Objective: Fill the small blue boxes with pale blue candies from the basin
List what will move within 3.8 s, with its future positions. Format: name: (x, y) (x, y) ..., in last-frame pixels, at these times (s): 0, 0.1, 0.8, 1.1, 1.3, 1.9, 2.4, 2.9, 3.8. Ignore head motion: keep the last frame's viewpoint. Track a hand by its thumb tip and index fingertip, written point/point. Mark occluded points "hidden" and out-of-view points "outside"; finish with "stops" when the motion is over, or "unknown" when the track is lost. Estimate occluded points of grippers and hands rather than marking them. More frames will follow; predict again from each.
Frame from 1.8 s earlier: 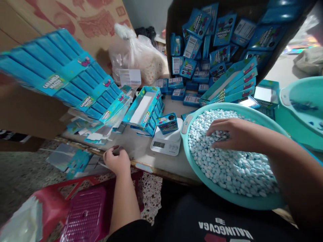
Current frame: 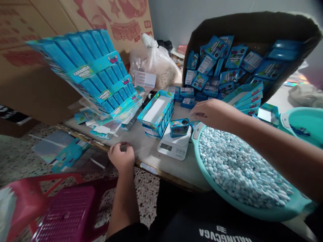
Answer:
small blue candy box: (179, 128) (179, 128) (179, 128) (179, 128) (179, 128) (173, 95) (163, 85) (158, 87) (164, 90)
left hand: (128, 143)/(127, 144) (128, 143)/(127, 143) (127, 144)/(123, 142) (128, 139)/(122, 136) (185, 128)/(181, 118) (185, 95)/(177, 91) (169, 87)/(164, 82) (164, 94)/(149, 77) (166, 100)/(163, 94)
right hand: (195, 114)/(191, 118) (205, 115)/(199, 118) (250, 153)/(247, 150) (251, 153)/(247, 151) (252, 150)/(247, 151) (252, 152)/(247, 151) (251, 150)/(246, 150) stops

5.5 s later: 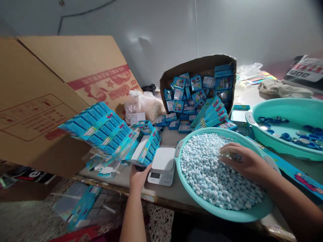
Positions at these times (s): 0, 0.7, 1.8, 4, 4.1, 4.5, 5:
small blue candy box: hidden hidden hidden (185, 125) (188, 125) (200, 136) (192, 133)
left hand: (149, 163)/(140, 160) (145, 178)/(138, 178) (190, 142)/(187, 139) (187, 127)/(180, 121) (190, 128)/(183, 122) (202, 144)/(194, 134) (200, 141)/(194, 134)
right hand: (220, 159)/(220, 157) (222, 160)/(220, 156) (206, 163)/(197, 148) unknown

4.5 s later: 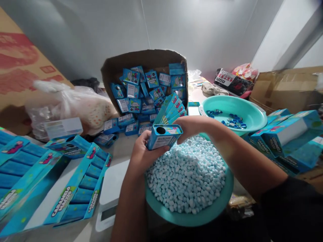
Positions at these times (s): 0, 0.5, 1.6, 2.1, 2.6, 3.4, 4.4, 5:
small blue candy box: (165, 136) (155, 135) (160, 133) (161, 134) (161, 135) (168, 139) stops
handful of pale blue candies: hidden hidden hidden hidden (185, 131) (174, 112) (174, 116) hidden
left hand: (169, 146)/(158, 137) (166, 142)/(158, 136) (170, 140)/(161, 132) (169, 142)/(158, 131) (169, 141)/(161, 132) (173, 146)/(168, 139) (173, 148)/(171, 140) (174, 147)/(173, 137)
right hand: (181, 146)/(176, 140) (179, 176)/(173, 142) unknown

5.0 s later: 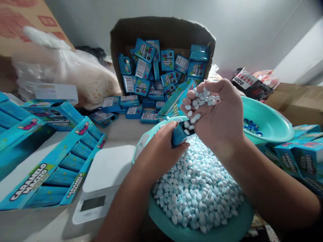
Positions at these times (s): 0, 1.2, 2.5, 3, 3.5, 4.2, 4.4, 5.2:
small blue candy box: (181, 133) (180, 133) (174, 121) (168, 120) (173, 119) (173, 117) stops
left hand: (186, 142)/(187, 130) (185, 143)/(186, 130) (179, 131)/(171, 123) (177, 129)/(168, 117) (174, 129)/(169, 120) (170, 127)/(165, 107) (170, 128)/(163, 107) (173, 129)/(162, 105)

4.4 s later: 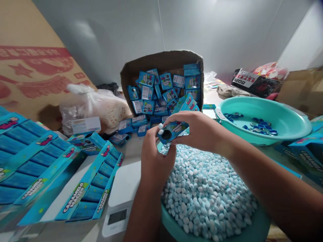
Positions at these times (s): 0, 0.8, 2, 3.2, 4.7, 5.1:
small blue candy box: (173, 131) (171, 131) (171, 132) (161, 130) (170, 134) (171, 134)
left hand: (172, 141)/(163, 126) (174, 142)/(162, 124) (172, 139)/(156, 126) (168, 137)/(141, 120) (174, 139)/(163, 126) (177, 140)/(166, 126)
right hand: (172, 139)/(164, 125) (171, 141)/(163, 125) (168, 126)/(168, 106) (171, 131)/(173, 120) (194, 162)/(186, 142) (190, 150)/(186, 141)

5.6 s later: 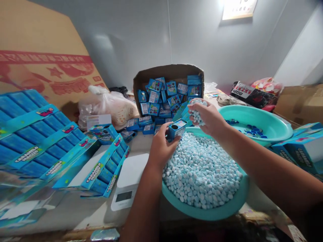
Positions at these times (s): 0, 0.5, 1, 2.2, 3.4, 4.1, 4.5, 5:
small blue candy box: (177, 129) (177, 135) (183, 138) (180, 139) stops
handful of pale blue candies: (197, 113) (185, 112) (187, 114) (188, 118) (187, 119) (187, 121) stops
left hand: (180, 137)/(174, 123) (183, 138)/(179, 125) (187, 143)/(185, 127) (187, 142)/(185, 127) (187, 142)/(185, 128) (187, 142)/(183, 128) (187, 142)/(183, 129) (185, 140)/(183, 125)
right hand: (187, 108)/(191, 105) (177, 103)/(182, 101) (182, 104)/(185, 103) (181, 104)/(186, 104) (182, 105)/(186, 104) (182, 103)/(187, 108) (184, 102)/(185, 108) (186, 96)/(185, 108)

